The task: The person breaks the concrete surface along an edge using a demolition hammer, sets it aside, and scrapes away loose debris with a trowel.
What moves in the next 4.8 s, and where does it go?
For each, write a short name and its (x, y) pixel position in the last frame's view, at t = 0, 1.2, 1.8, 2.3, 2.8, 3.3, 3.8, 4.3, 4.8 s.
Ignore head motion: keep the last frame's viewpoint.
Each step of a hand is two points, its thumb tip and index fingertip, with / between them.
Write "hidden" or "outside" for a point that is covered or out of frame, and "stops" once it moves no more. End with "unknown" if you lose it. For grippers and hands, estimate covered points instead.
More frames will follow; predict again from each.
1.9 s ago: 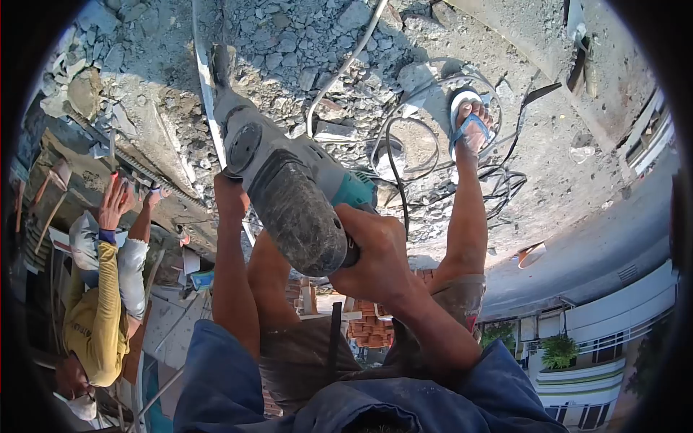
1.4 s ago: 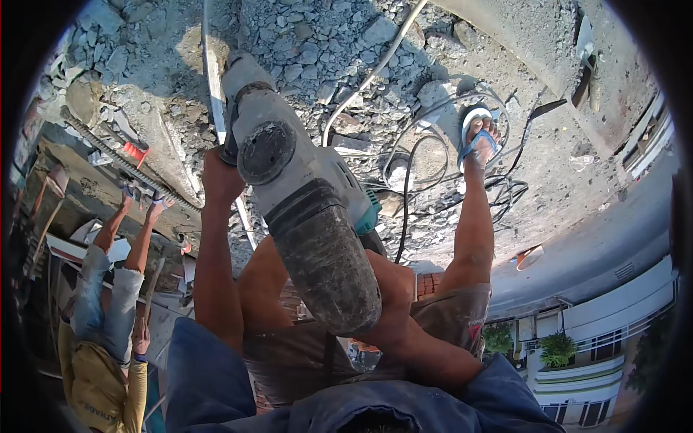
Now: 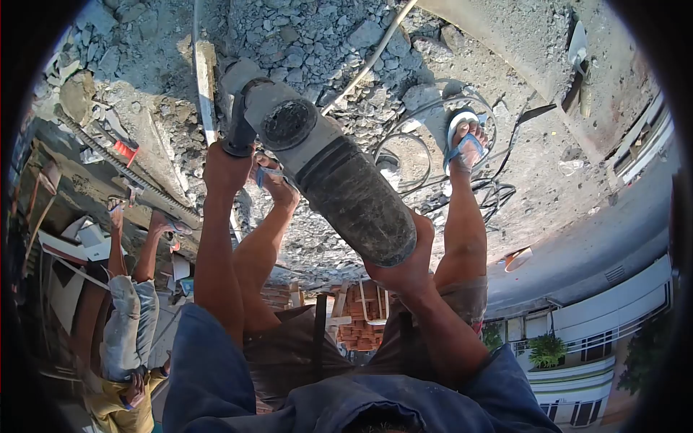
teal and grey demolition hammer: (314, 152) (306, 152) (303, 125) (302, 111) (342, 179) (285, 153) (294, 142) (313, 185) (285, 180)
left hand: (253, 142)/(238, 149) (249, 143)/(232, 145) (240, 131)/(227, 140) (240, 128)/(229, 131) (277, 194)/(265, 200) (240, 150)/(228, 156) (244, 142)/(234, 150) (242, 182)/(237, 183) (234, 158)/(233, 155)
right hand: (350, 238)/(361, 208) (342, 235)/(349, 205) (329, 200)/(338, 160) (314, 171)/(332, 150) (422, 249)/(426, 214) (326, 234)/(337, 207) (318, 213)/(329, 180) (374, 259)/(388, 222) (314, 267)/(341, 218)

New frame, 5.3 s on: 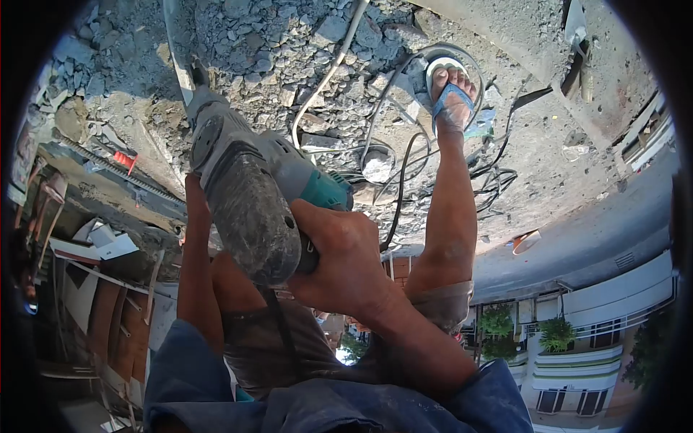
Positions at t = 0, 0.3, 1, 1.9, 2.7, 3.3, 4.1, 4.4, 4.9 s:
teal and grey demolition hammer: (251, 179) (257, 213) (292, 166) (377, 219) (363, 223) (296, 253) (313, 184) (303, 130) (337, 71)
left hand: (216, 161)/(224, 156) (212, 194)/(213, 189) (223, 160)/(212, 162) (278, 265)/(259, 261) (287, 306)/(263, 278) (266, 301)/(252, 281) (258, 227)/(242, 206) (252, 155)/(240, 135) (259, 78)/(255, 55)
right hand: (277, 260)/(287, 223) (301, 301)/(311, 264) (325, 252)/(339, 227) (458, 279)/(472, 234) (460, 234)/(474, 214) (381, 269)/(406, 236) (414, 277)/(431, 254) (409, 278)/(422, 258) (435, 263)/(444, 242)

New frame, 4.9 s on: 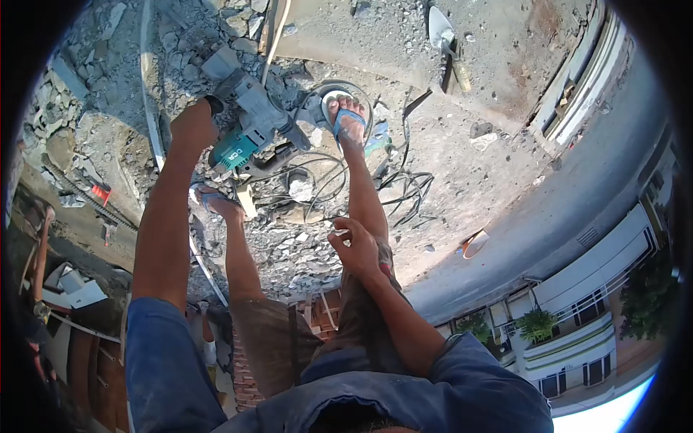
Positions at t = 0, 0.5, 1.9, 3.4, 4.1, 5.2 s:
teal and grey demolition hammer: (251, 114) (250, 118) (251, 152) stops
pointed trowel with wooden handle: (448, 45) (446, 46) (173, 175) (166, 149) (171, 146) (181, 213)
left hand: (206, 122)/(203, 108) (216, 121)/(200, 111) (220, 238)/(220, 229) (200, 230)/(200, 224) (190, 214)/(191, 211) (175, 220)/(177, 220)
right hand: (332, 232)/(338, 218) (445, 85)/(464, 71) (174, 198)/(183, 179) (160, 185)/(165, 174) (167, 183)/(174, 171) (172, 225)/(181, 204)

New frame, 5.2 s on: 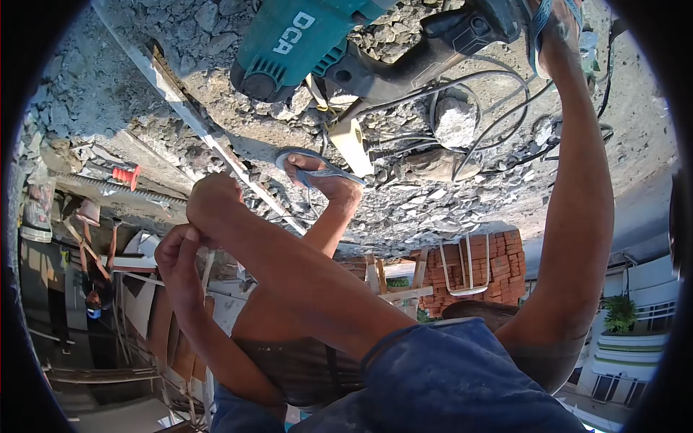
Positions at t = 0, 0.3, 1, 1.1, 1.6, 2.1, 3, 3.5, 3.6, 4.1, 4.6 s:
pointed trowel with wooden handle: (225, 186) (210, 132) (194, 135) (209, 168) (218, 214) (224, 218) (166, 192) (161, 168) (162, 160) (173, 162) (177, 171)
left hand: (189, 224)/(197, 219) (178, 250)/(183, 236) (188, 276)/(195, 263) (190, 285)/(195, 273) (205, 301)/(207, 290) (216, 311)/(216, 302) (198, 143)/(187, 129) (215, 167)/(199, 162) (224, 168)/(206, 161) unknown
right hand: (211, 211)/(223, 170) (189, 172)/(204, 146) (206, 193)/(218, 169) (216, 208)/(225, 188) (209, 210)/(219, 213) (214, 217)/(225, 212) (185, 195)/(174, 173) (185, 182)/(177, 164) (173, 170)/(167, 149) (175, 176)/(178, 157) (185, 185)/(189, 165)

